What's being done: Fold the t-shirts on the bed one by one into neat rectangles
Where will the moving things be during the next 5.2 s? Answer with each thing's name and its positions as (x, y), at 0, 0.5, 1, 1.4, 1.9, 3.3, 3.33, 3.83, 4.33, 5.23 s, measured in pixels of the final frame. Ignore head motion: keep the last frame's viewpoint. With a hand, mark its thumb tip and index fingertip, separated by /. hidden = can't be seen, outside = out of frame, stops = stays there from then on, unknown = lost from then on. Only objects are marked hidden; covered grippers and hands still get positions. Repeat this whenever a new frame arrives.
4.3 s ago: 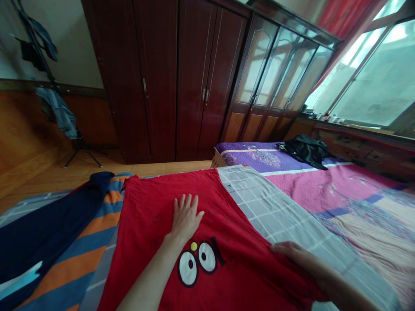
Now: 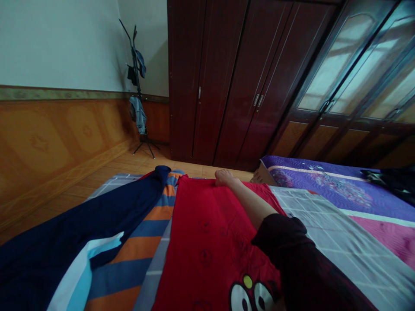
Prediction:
red t-shirt with cartoon eyes: (227, 246) (228, 245) (227, 245) (235, 249) (249, 259) (275, 295) (275, 295) (257, 279) (271, 291) (261, 282)
right hand: (214, 182)/(215, 177) (206, 187)/(210, 179) (215, 194)/(222, 182) (288, 234)/(290, 216) outside outside outside outside unknown

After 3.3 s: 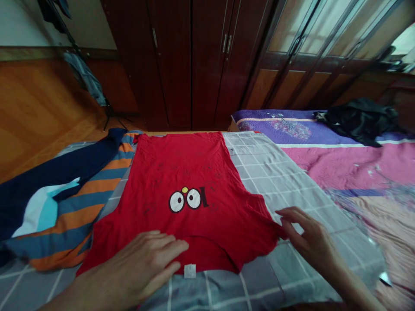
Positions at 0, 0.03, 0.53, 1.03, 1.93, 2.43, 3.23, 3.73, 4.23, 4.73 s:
left hand: (171, 267)/(187, 256) (183, 262)/(194, 256) (268, 251)/(267, 250) (263, 245)/(266, 245) (264, 253)/(264, 248) (271, 248)/(271, 239) (240, 198)/(238, 186) (230, 187)/(230, 186) (232, 189)/(231, 185) (227, 200)/(230, 185)
right hand: (281, 219)/(273, 215) (278, 214)/(272, 209) (258, 190)/(263, 198) unknown

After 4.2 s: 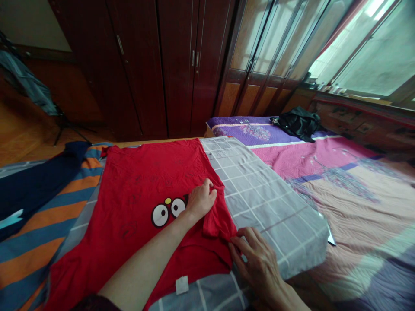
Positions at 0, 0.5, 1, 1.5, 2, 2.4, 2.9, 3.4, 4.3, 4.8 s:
red t-shirt with cartoon eyes: (161, 190) (162, 191) (163, 190) (163, 190) (160, 191) (167, 188) stops
left hand: (214, 191)/(213, 187) (211, 203)/(212, 188) (226, 202)/(228, 198) (232, 217)/(223, 191) (154, 193)/(159, 178) (55, 279)/(57, 276) (52, 291)/(45, 299) outside (78, 249)/(75, 265) (60, 259)/(65, 260)
right hand: (235, 243)/(229, 244) (230, 246)/(221, 244) (233, 257)/(222, 255) (230, 256)/(220, 254) (209, 228)/(200, 230) (157, 262)/(145, 261) (160, 258)/(150, 259) stops

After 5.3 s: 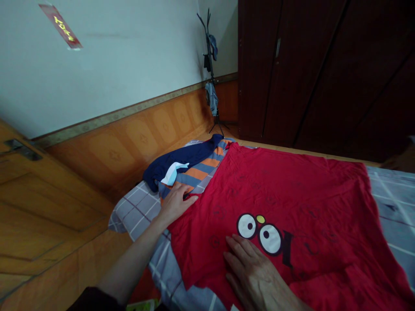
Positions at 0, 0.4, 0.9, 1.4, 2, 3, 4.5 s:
left hand: (195, 197)/(192, 190) (189, 199)/(188, 200) (181, 208)/(177, 209) (210, 217)/(212, 193) (180, 250)/(191, 243) (185, 267)/(196, 266) (213, 199)/(214, 202)
right hand: (230, 270)/(224, 258) (230, 270)/(224, 257) (230, 270)/(223, 257) (232, 270)/(222, 259) (237, 274)/(218, 243) (232, 260)/(231, 245) (232, 283)/(222, 246)

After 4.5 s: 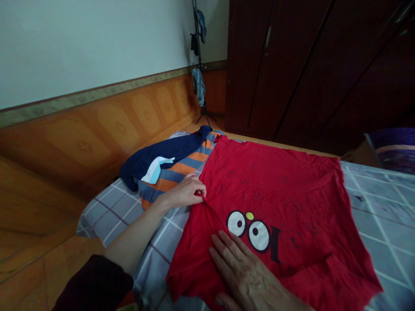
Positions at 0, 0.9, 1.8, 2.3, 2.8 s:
red t-shirt with cartoon eyes: (257, 202) (258, 202) (252, 209) (248, 217) (240, 235)
left hand: (202, 197)/(203, 200) (209, 203)/(215, 186) (164, 292)/(186, 297) (160, 274)/(166, 293) outside

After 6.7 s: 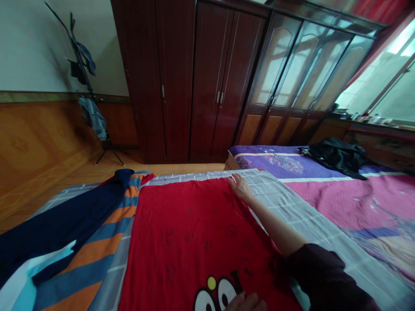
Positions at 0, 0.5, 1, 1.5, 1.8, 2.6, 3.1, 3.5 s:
right hand: (230, 181)/(231, 177) (242, 198)/(244, 203) (239, 201)/(238, 192) (247, 209)/(250, 198) (232, 234)/(234, 211) (257, 214)/(254, 216) (253, 218)/(252, 217) (254, 218)/(252, 216)

